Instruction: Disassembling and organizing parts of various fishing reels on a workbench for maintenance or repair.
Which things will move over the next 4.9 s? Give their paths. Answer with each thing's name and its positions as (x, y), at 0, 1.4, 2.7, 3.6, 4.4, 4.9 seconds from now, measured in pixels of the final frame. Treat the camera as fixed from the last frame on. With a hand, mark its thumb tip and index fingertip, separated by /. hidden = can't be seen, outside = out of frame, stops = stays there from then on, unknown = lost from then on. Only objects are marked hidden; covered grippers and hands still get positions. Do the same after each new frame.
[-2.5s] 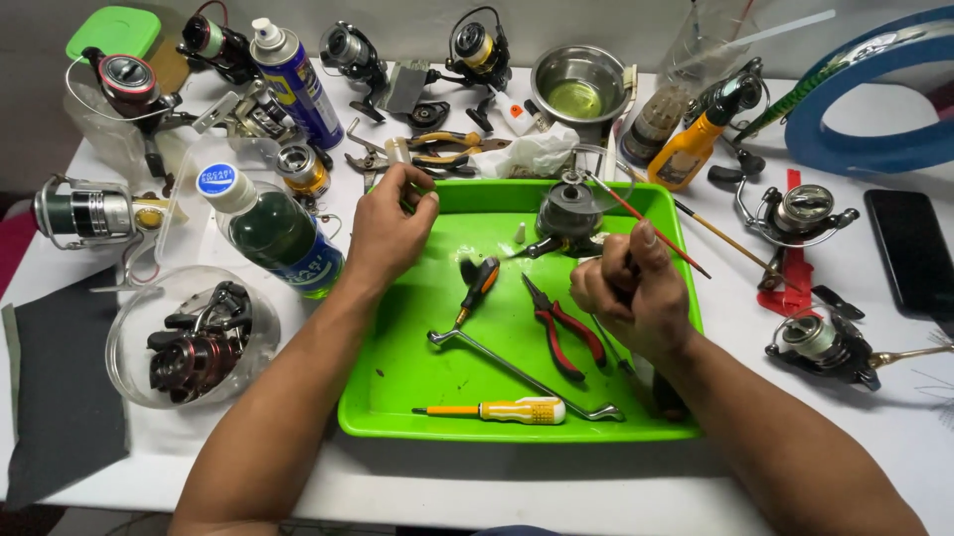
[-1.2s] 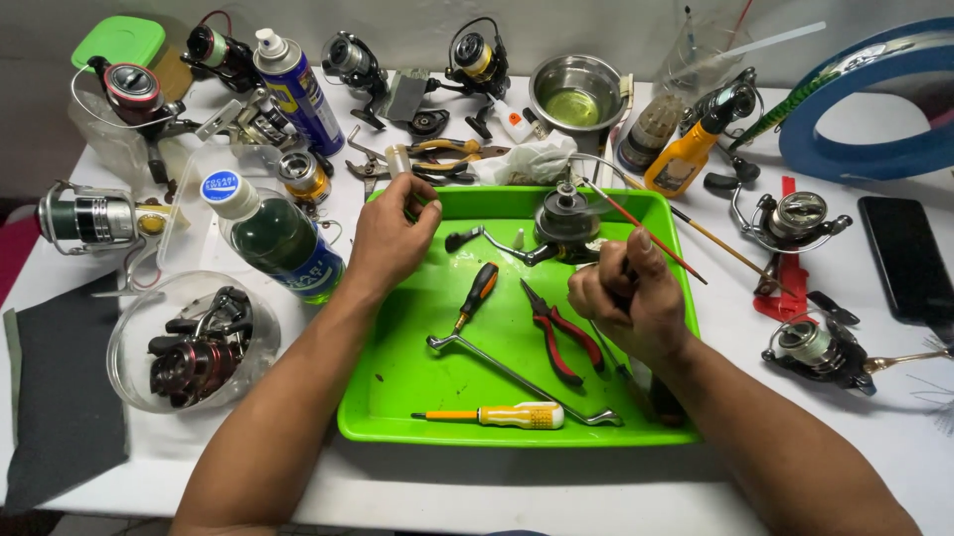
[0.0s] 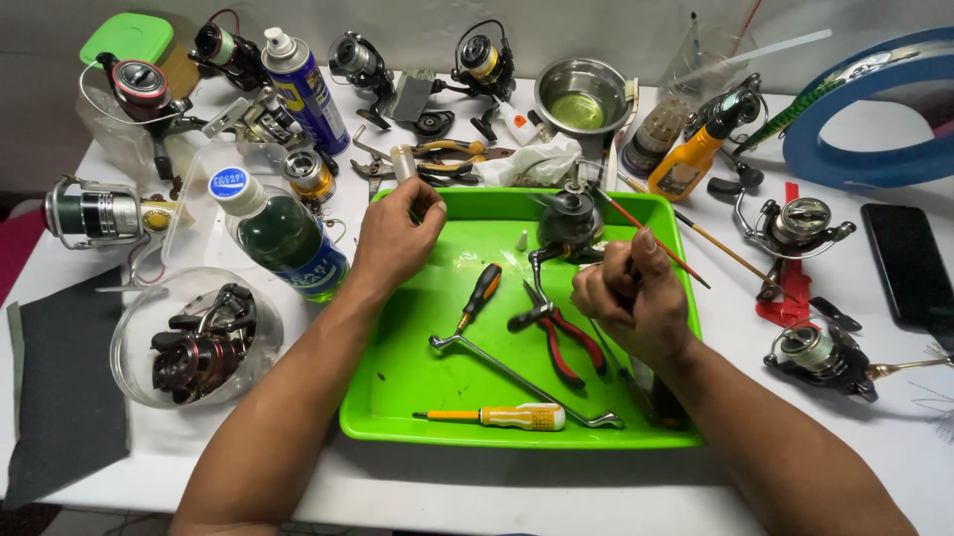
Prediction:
left hand: (442, 210)/(440, 208) (530, 322)/(538, 294) (419, 182)/(407, 155) (522, 284)/(537, 273) (526, 318)/(516, 307) (432, 206)/(411, 159)

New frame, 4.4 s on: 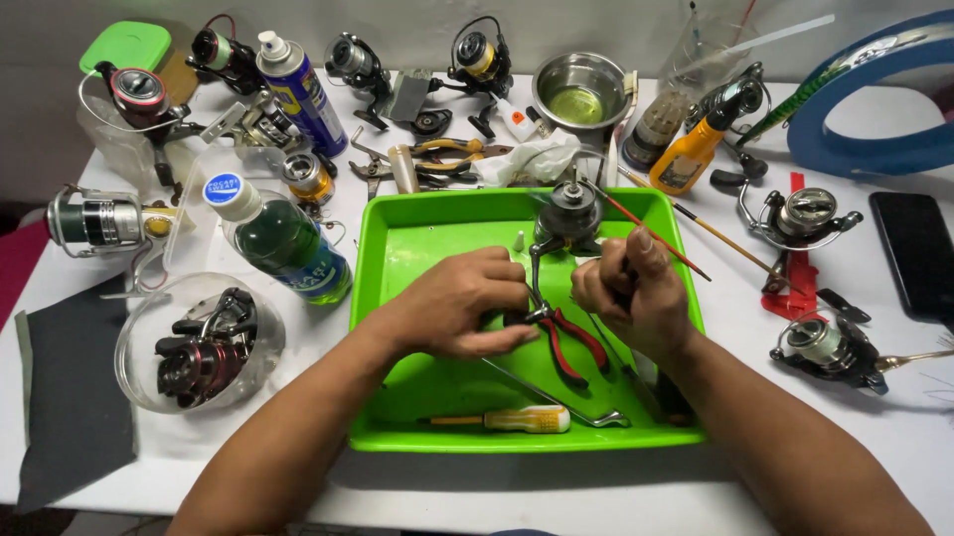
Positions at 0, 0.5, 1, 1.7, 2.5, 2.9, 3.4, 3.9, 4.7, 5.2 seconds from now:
black spinning reel body: (569, 216) (570, 218) (569, 217) (496, 270) (398, 180) (405, 173) (434, 223) (451, 239) (489, 271) (501, 275)
spool with green line: hidden hidden hidden (553, 222) (553, 222) (553, 222) (552, 224) (554, 225) (626, 209) (610, 226)
left hand: (526, 315)/(516, 304) (430, 204)/(407, 157) (430, 202)/(415, 172) (494, 329)/(520, 228) (406, 181)/(413, 165) (439, 206)/(414, 148) (431, 208)/(455, 198) (453, 244)/(474, 211) (488, 293)/(512, 250) (503, 306)/(511, 254)
right hand: (643, 227)/(629, 291) (653, 225)/(636, 290) (650, 228)/(635, 293) (614, 266)/(574, 310) (582, 223)/(570, 211) (645, 203)/(653, 181) (553, 241)/(545, 192) (556, 243)/(550, 195) (650, 176)/(584, 187) (632, 189)/(574, 199)

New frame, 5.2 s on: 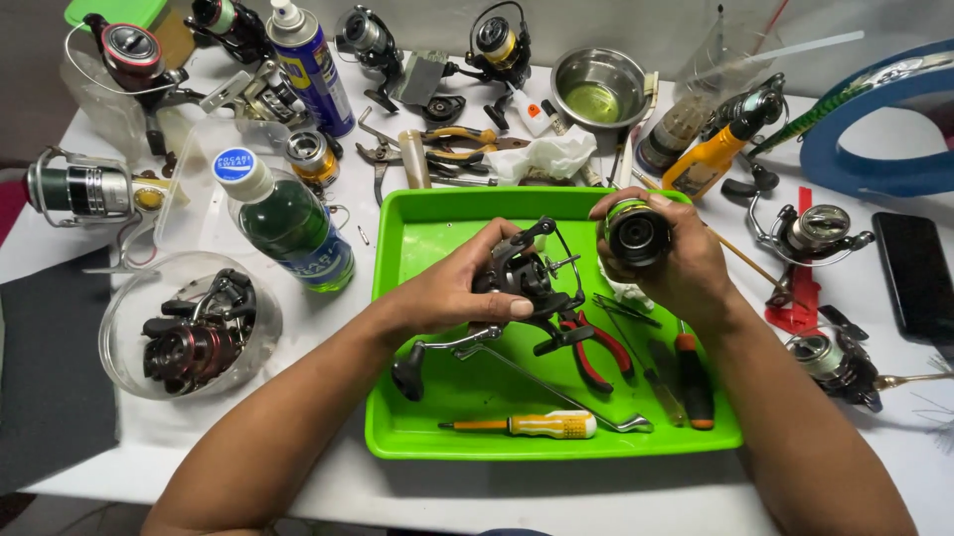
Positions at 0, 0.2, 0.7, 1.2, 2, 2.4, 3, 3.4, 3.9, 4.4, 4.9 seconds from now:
black spinning reel body: (520, 277) (522, 278) (525, 278) (527, 271) (523, 272) (515, 266) (508, 260) (499, 246) (513, 270) (501, 252) (502, 252)
spool with green line: (635, 234) (630, 239) (608, 244) (579, 245) (570, 264) (563, 264) (549, 260) (541, 237) (561, 274) (549, 246) (549, 245)
black drag knob: hidden hidden hidden hidden hidden hidden (645, 279) (658, 268) (634, 290) (663, 265) (649, 279)
left hand: (522, 309)/(531, 255) (521, 314)/(527, 261) (527, 309)/(524, 267) (546, 295)/(530, 260) (545, 307)/(532, 247) (530, 298)/(527, 241) (511, 287)/(522, 208) (517, 281)/(523, 207) (543, 312)/(539, 239) (520, 287)/(524, 215) (518, 276)/(526, 215)
right hand: (659, 198)/(597, 203) (655, 203)/(593, 204) (636, 220)/(584, 210) (610, 227)/(567, 202) (566, 275)/(569, 239) (566, 295)/(564, 234) (590, 331)/(579, 257) (594, 308)/(590, 234) (580, 297)/(571, 249) (603, 302)/(591, 213) (598, 309)/(576, 228)

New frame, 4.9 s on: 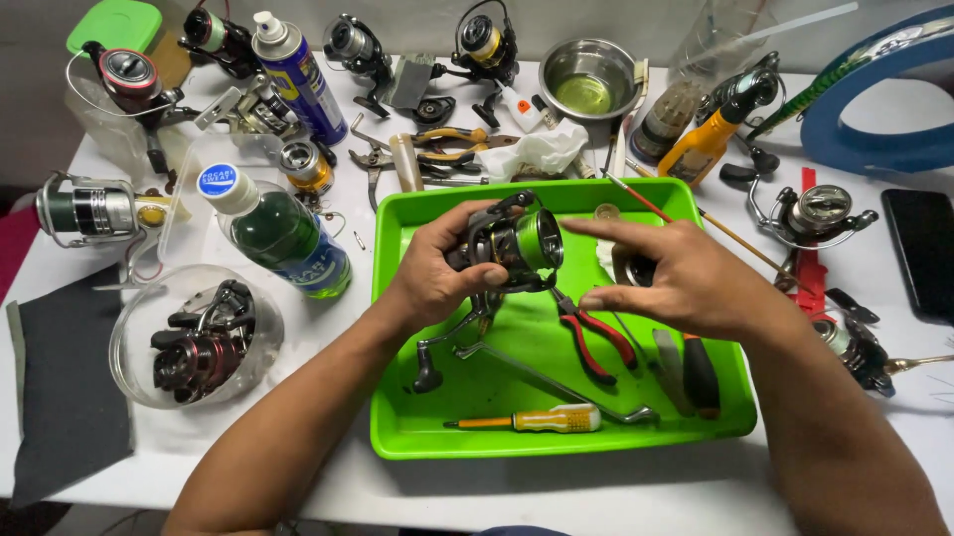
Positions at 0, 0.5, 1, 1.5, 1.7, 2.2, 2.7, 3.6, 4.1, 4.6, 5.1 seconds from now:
black spinning reel body: (489, 250) (462, 211) (451, 206) (452, 211) (454, 213) (457, 214) (460, 217) (456, 263) (498, 265) (488, 249) (484, 243)
spool with green line: (534, 241) (491, 191) (479, 182) (482, 189) (483, 191) (487, 194) (491, 197) (487, 245) (545, 258) (637, 207) (605, 235)
black drag knob: (638, 270) (619, 278) (603, 284) (589, 272) (584, 267) (572, 256) stops
left hand: (503, 274)/(512, 212) (456, 216)/(476, 203) (440, 205)/(468, 204) (443, 208)/(465, 210) (450, 212)/(472, 207) (452, 215)/(471, 209) (451, 222)/(473, 206) (435, 261)/(489, 228) (518, 300)/(517, 235) (515, 282)/(506, 227) (500, 279)/(498, 216)
right hand: (587, 303)/(563, 222) (624, 208)/(614, 178) (580, 243)/(550, 236) (573, 234)/(556, 215) (564, 226)/(551, 211) (579, 215)/(571, 179) (632, 228)/(622, 201) (638, 275)/(634, 267) (584, 285)/(583, 228) (667, 206)/(638, 196) (624, 278)/(616, 191)

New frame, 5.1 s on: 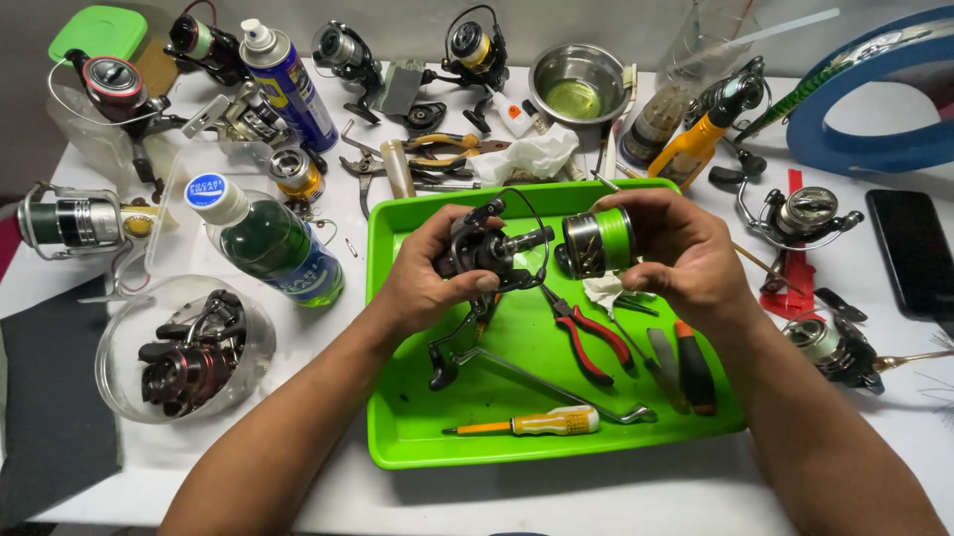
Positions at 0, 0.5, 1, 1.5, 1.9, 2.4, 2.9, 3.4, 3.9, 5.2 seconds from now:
black spinning reel body: (477, 250) (474, 249) (416, 192) (425, 231) (443, 245) (479, 217) (485, 206) (477, 221) stops
spool with green line: (598, 241) (593, 244) (583, 210) (554, 223) stops
clear round tub of reel parts: (185, 350) (185, 350) (185, 350) (185, 350) (185, 350) (185, 350) (185, 350) (185, 350) (185, 350) (408, 367)
red and black spool: (180, 378) (180, 378) (180, 378) (180, 378) (180, 378) (180, 378) (180, 378) (180, 378) (180, 378) (390, 408)
left hand: (494, 286)/(491, 223) (492, 283)/(487, 221) (381, 185)/(436, 178) (377, 232)/(461, 194) (389, 251)/(481, 204) (408, 187)/(434, 178) (506, 317)/(493, 332) (444, 278)/(430, 283) (437, 334)/(421, 294) (307, 358)/(324, 332)
right hand: (617, 284)/(608, 197) (605, 286)/(603, 198) (578, 233)/(588, 182) (556, 232)/(562, 185) (536, 271)/(514, 241) (542, 252)/(537, 233) (553, 254)/(555, 227) (527, 282)/(514, 258) (531, 308)/(531, 272) (579, 340)/(537, 285)

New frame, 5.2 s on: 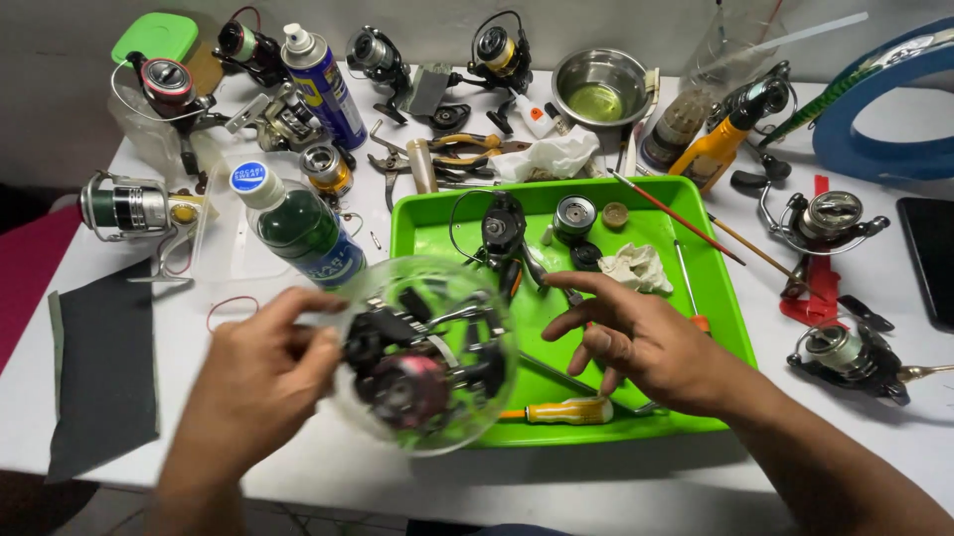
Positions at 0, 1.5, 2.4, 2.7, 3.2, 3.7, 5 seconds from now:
clear round tub of reel parts: (423, 354) (552, 304) (562, 312) (566, 304) (561, 307) (561, 306) (552, 299)
red and black spool: (405, 392) (529, 348) (535, 283) (536, 281) (537, 286) (537, 290) (537, 344)
left hand: (330, 338)/(346, 315) (499, 267)/(510, 242) (509, 281)/(519, 248) (508, 287)/(520, 235) (506, 283)/(523, 234) (506, 283)/(522, 234) (491, 272)/(511, 223)
right hand: (588, 330)/(551, 279) (558, 371)/(533, 307) (547, 311)/(570, 252) (548, 305)/(595, 280) (567, 334)/(572, 337) (585, 352)/(587, 334) (589, 352)/(562, 306)

